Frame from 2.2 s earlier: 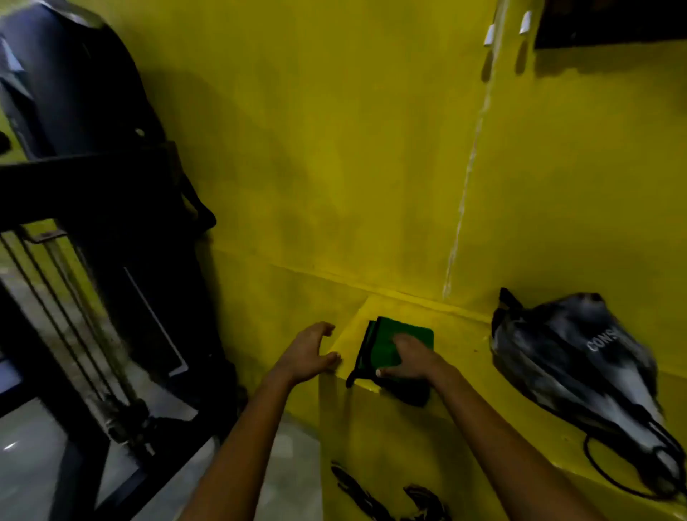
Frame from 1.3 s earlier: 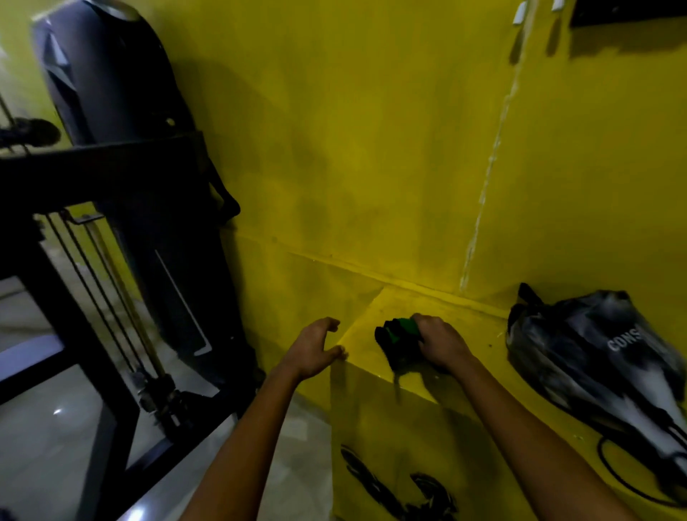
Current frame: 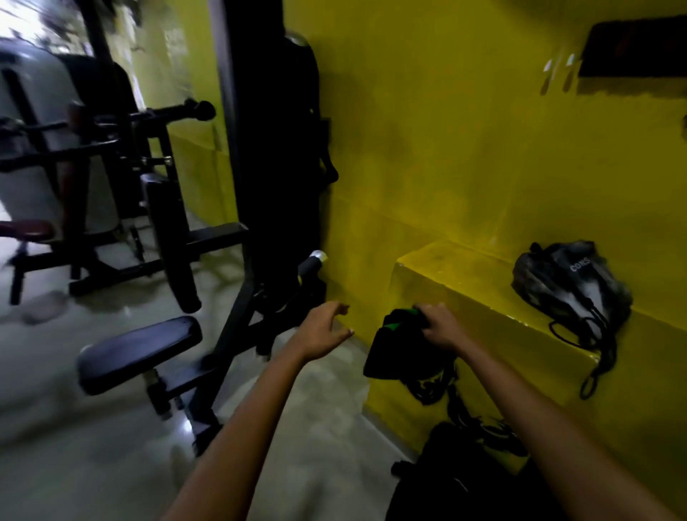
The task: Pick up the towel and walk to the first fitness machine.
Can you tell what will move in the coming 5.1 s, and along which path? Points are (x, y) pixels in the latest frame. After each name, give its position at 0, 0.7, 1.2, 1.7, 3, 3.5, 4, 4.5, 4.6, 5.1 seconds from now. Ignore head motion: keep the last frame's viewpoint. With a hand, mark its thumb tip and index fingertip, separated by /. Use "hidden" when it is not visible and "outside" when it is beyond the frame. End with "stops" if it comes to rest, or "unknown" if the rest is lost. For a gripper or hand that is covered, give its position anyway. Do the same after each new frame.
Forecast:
green and black towel: (404, 347) (58, 376) outside (22, 244) (103, 167) (95, 174) (81, 160) (78, 168) (71, 159) (84, 154)
left hand: (353, 325)/(347, 302) outside outside outside (89, 162)/(82, 165) (101, 131)/(105, 136) (87, 116)/(95, 122) (84, 121)/(87, 121) (71, 126)/(86, 121) (73, 113)/(80, 110)
right hand: (420, 324)/(412, 303) (58, 345)/(69, 337) outside (28, 201)/(32, 209) (127, 114)/(136, 122) (108, 129)/(108, 137) (85, 121)/(87, 117) (85, 142)/(97, 138) (77, 133)/(78, 124) (92, 183)/(100, 177)

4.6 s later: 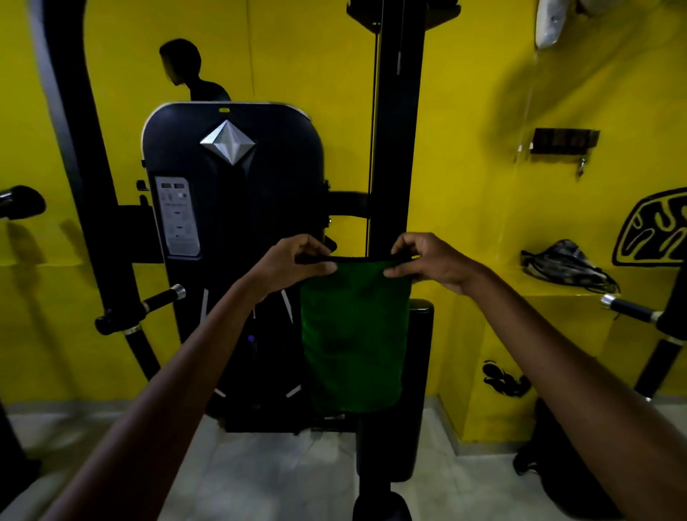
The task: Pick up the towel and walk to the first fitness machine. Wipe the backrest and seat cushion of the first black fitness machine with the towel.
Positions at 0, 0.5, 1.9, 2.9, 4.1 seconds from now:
green and black towel: (354, 331) (365, 312) (355, 330) (394, 333) (424, 304)
left hand: (339, 270)/(331, 255) (347, 245)/(345, 238) (329, 272)/(335, 275) (364, 334)/(364, 327) (367, 324)/(367, 292)
right hand: (384, 276)/(392, 260) (418, 351)/(407, 337) (378, 325)/(369, 317) (407, 316)/(408, 303) (410, 310)/(386, 279)

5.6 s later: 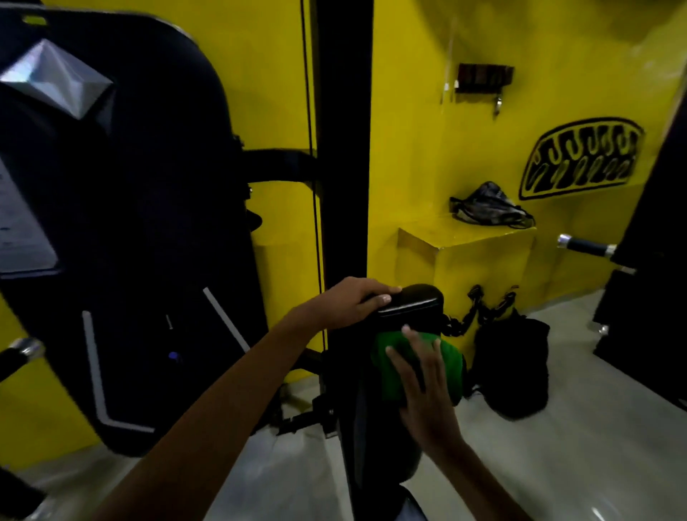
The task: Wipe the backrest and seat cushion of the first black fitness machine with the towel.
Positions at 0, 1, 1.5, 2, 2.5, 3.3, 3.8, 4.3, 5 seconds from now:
green and black towel: (419, 365) (406, 378) (413, 400) (420, 389) (409, 412) (400, 438) (399, 470) (390, 494) (449, 376)
left hand: (387, 296)/(397, 287) (404, 316)/(428, 289) (405, 327)/(431, 304) (409, 347)/(436, 323) (411, 373)/(436, 350) (418, 401)/(444, 377) (420, 433)/(449, 414) (421, 445)/(452, 428) (419, 390)/(422, 370)
right hand: (394, 375)/(389, 337) (378, 379)/(429, 357) (410, 386)/(448, 392) (411, 376)/(447, 388) (407, 411)/(440, 428) (405, 436)/(434, 451) (399, 464)/(424, 474) (406, 484)/(404, 488) (447, 363)/(450, 355)

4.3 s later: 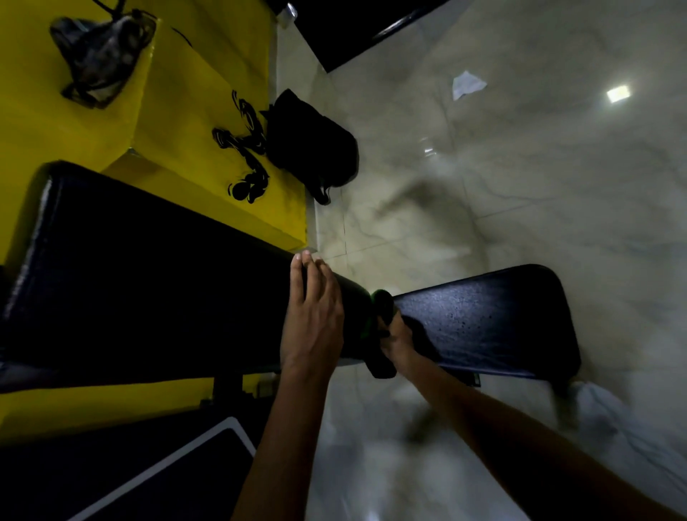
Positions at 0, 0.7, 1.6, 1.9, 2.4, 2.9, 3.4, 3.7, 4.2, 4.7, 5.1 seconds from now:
green and black towel: (379, 331) (265, 220) (177, 193) (206, 207) (233, 223) (297, 242) (332, 258) (340, 263) (360, 275) (372, 282) (333, 258)
left hand: (339, 297)/(332, 245) (251, 285)/(234, 260) (152, 232)/(15, 185) (172, 239)/(43, 198) (253, 269)/(176, 235) (279, 281)/(218, 253) (303, 300)/(256, 266) (317, 310)/(279, 275) (325, 312)/(296, 279) (344, 319)/(314, 289) (288, 319)/(236, 271)
right hand: (375, 311)/(378, 313) (242, 214)/(238, 203) (163, 185)/(147, 172) (172, 196)/(166, 185) (218, 217)/(209, 206) (279, 236)/(263, 232) (310, 253)/(301, 254) (322, 257)/(315, 259) (342, 267)/(336, 268) (356, 276)/(355, 276) (319, 247)/(302, 239)

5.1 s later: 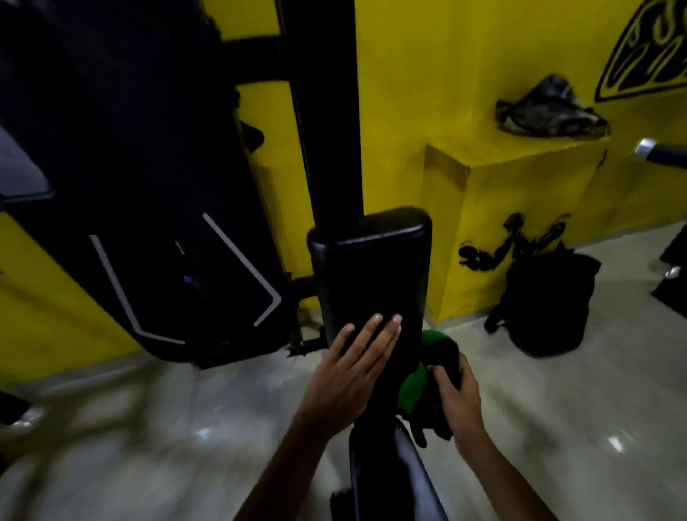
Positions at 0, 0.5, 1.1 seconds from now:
green and black towel: (427, 381) (428, 309) (307, 324)
left hand: (371, 366)/(396, 325) (362, 291)/(369, 219) (303, 233)/(334, 219)
right hand: (433, 367)/(435, 351) (408, 299)/(454, 261) (301, 355)/(302, 288)

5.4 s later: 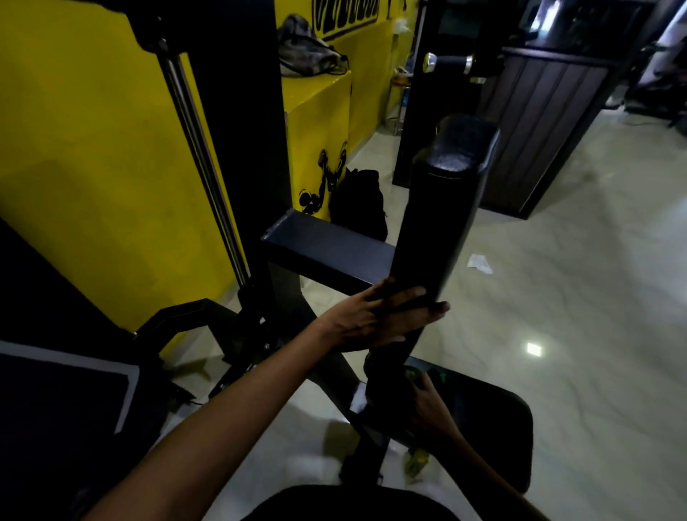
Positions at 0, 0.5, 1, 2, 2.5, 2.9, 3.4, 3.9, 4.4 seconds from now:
green and black towel: (406, 395) (442, 386) (481, 375) (408, 371) (420, 382) (417, 380) (403, 393) (444, 420) (466, 442)

